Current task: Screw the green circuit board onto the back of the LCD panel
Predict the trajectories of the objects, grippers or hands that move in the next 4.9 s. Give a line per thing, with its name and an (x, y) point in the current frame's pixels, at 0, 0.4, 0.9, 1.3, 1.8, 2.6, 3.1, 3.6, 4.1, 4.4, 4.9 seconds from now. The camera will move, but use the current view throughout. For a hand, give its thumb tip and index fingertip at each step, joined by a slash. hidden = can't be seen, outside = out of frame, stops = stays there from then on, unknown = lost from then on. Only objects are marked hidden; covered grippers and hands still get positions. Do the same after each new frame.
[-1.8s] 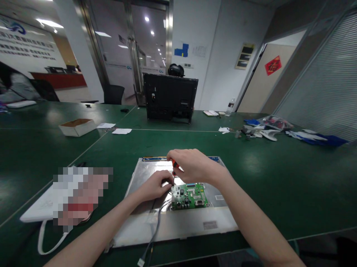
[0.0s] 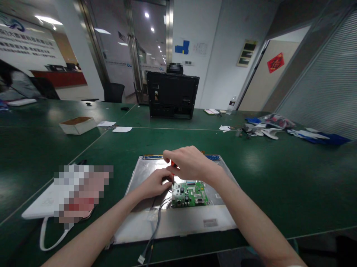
right hand: (170, 167)/(168, 162) (170, 175)/(168, 172) (176, 170)/(170, 162) (172, 163)/(175, 162) (167, 168)/(174, 163) (174, 166)/(173, 162) (172, 166)/(178, 164) (171, 167)/(177, 160) (174, 167)/(175, 159) (173, 165)/(176, 160) (168, 163)/(178, 161)

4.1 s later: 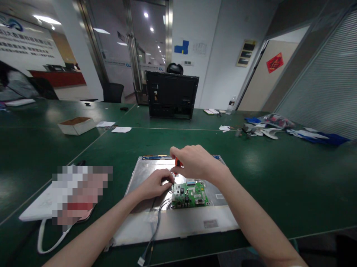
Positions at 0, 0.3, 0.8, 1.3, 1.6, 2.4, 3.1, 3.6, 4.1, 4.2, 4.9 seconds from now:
right hand: (174, 168)/(175, 160) (173, 165)/(176, 161) (168, 163)/(178, 161) (168, 167)/(172, 160) (175, 165)/(172, 158) (168, 167)/(172, 160) (174, 163)/(171, 159) (171, 162)/(174, 160) (168, 166)/(175, 163) (174, 165)/(175, 162) (170, 170)/(173, 160)

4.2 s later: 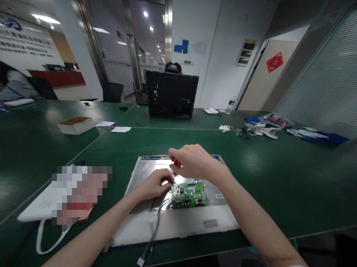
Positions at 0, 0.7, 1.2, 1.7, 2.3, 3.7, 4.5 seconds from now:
right hand: (173, 165)/(174, 162) (170, 170)/(173, 160) (168, 169)/(172, 161) (167, 170)/(170, 159) (168, 165)/(173, 160) (172, 167)/(173, 162) (169, 168)/(173, 161)

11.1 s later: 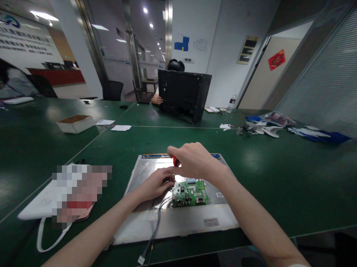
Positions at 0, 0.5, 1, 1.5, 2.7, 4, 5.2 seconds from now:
right hand: (166, 170)/(174, 159) (170, 166)/(173, 160) (176, 164)/(172, 159) stops

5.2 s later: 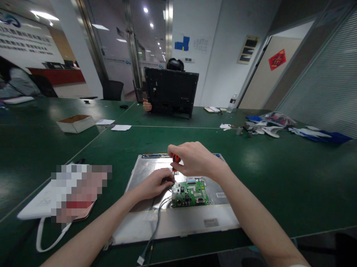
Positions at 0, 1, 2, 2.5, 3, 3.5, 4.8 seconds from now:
right hand: (175, 163)/(173, 158) (171, 161)/(171, 158) (173, 162)/(172, 157) (175, 160)/(175, 155) (173, 164)/(172, 157) (173, 163)/(172, 157) (171, 158)/(178, 151)

